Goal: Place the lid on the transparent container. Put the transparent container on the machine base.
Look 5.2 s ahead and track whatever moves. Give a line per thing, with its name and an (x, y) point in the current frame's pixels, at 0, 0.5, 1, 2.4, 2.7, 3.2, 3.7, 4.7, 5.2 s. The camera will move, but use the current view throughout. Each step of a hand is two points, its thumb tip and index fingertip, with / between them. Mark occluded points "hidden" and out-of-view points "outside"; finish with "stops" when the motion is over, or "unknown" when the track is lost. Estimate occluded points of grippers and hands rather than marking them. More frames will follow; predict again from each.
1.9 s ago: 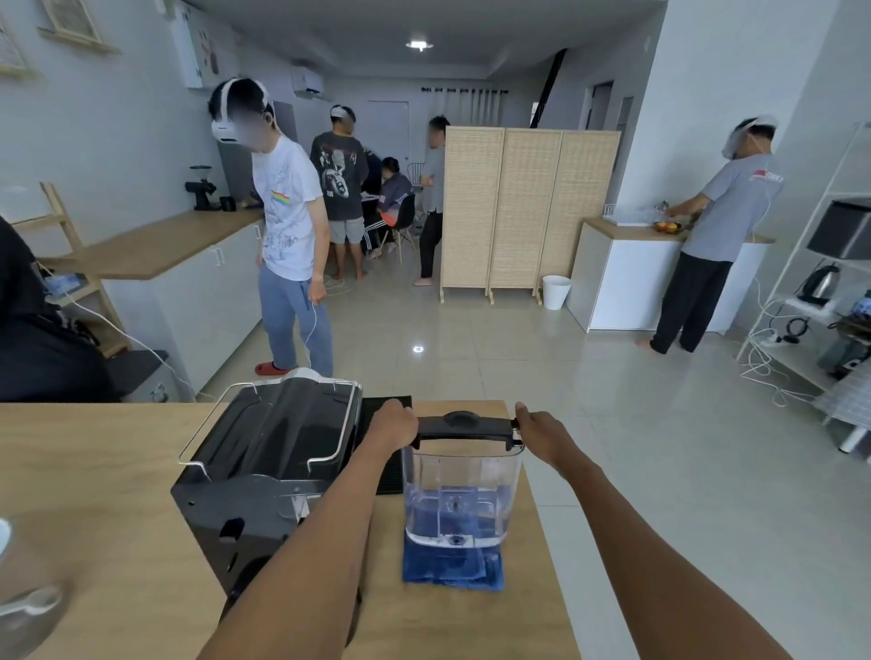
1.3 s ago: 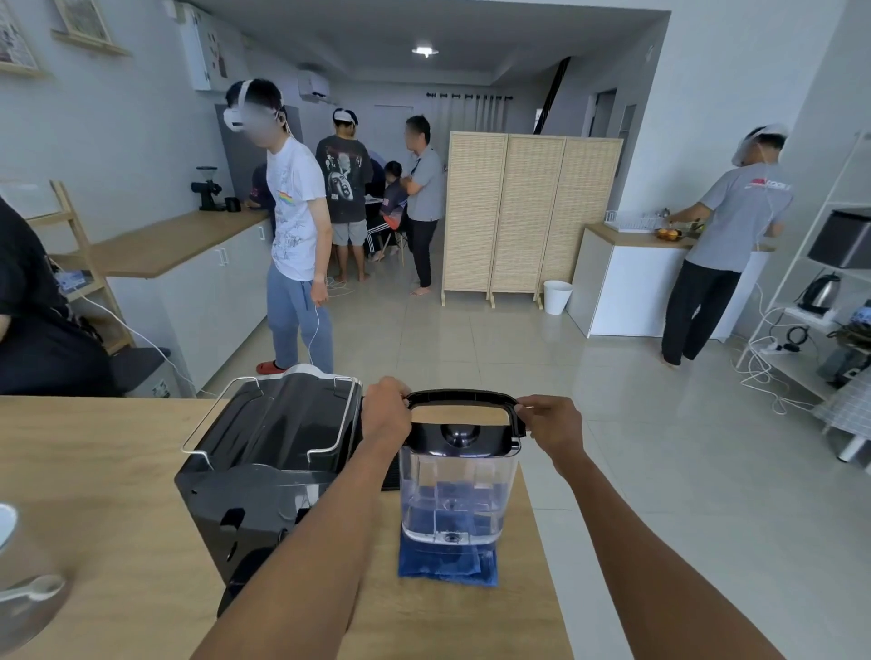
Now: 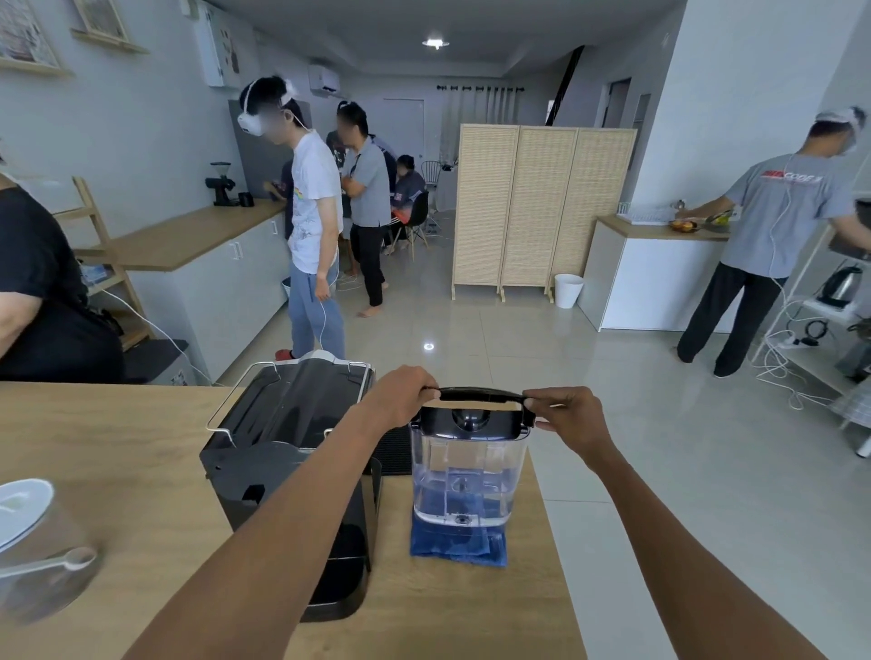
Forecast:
transparent water container: (467, 478) (467, 478) (467, 478) (468, 480) (468, 480) (469, 481) (484, 485) (303, 543) (283, 537)
black container lid: (471, 419) (470, 422) (471, 424) (471, 418) (471, 415) (470, 422) (488, 415) (279, 467) (259, 468)
left hand: (435, 391)/(434, 400) (437, 415)/(433, 409) (431, 437)/(431, 415) (454, 456)/(432, 398) (451, 466)/(433, 395) (453, 476)/(430, 402) (458, 481)/(438, 393) (226, 553)/(205, 444) (206, 549)/(191, 443)
right hand: (528, 404)/(525, 395) (516, 423)/(514, 412) (514, 449)/(513, 425) (497, 454)/(516, 403) (494, 472)/(515, 405) (495, 472)/(515, 403) (518, 487)/(542, 398) (317, 550)/(350, 441) (297, 545)/(330, 444)

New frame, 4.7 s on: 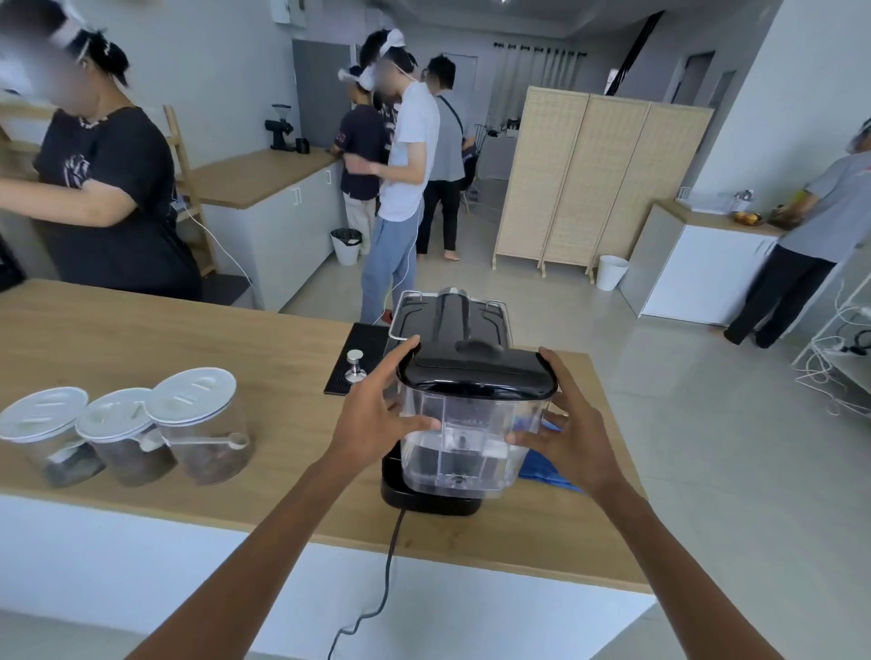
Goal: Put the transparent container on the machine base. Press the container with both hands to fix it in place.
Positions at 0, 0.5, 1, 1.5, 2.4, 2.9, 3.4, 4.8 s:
transparent water container: (467, 441) (437, 435) (435, 442) (436, 445) (438, 442) (437, 443) (437, 444) (443, 450)
black container lid: (476, 370) (451, 374) (450, 383) (451, 384) (453, 382) (452, 385) (454, 383) (457, 390)
left hand: (442, 430)/(419, 343) (415, 427)/(392, 343) (411, 430)/(393, 352) (413, 431)/(392, 356) (416, 424)/(392, 350) (418, 425)/(393, 355) (417, 424)/(387, 357) (368, 526)/(356, 491)
right hand: (508, 439)/(538, 356) (477, 437)/(507, 359) (472, 442)/(507, 369) (473, 441)/(509, 374) (476, 432)/(512, 366) (471, 430)/(514, 374) (467, 427)/(516, 375) (474, 539)/(502, 507)

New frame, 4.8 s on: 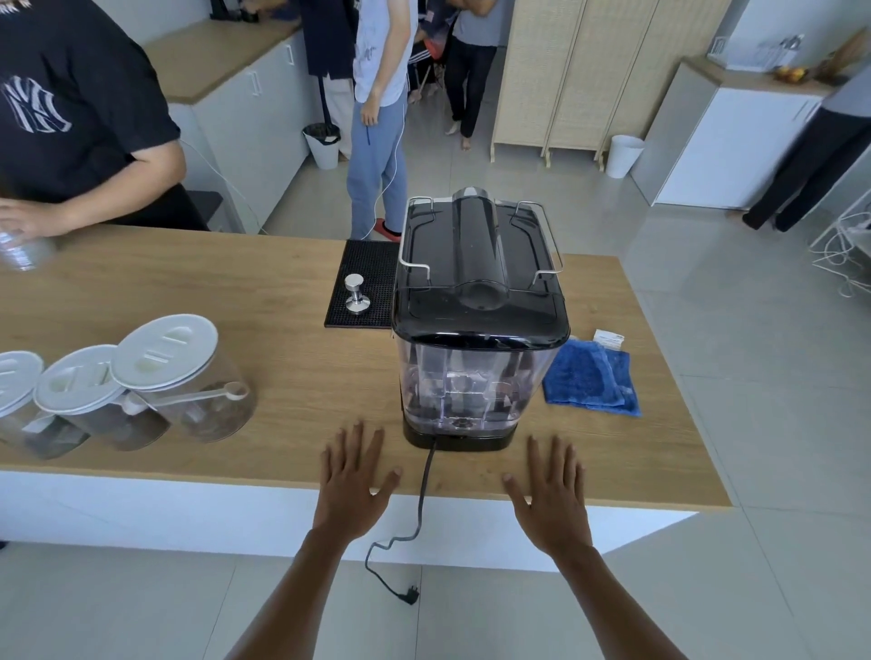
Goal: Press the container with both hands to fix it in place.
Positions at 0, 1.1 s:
right hand: (511, 476)/(537, 439) (548, 410)/(566, 386)

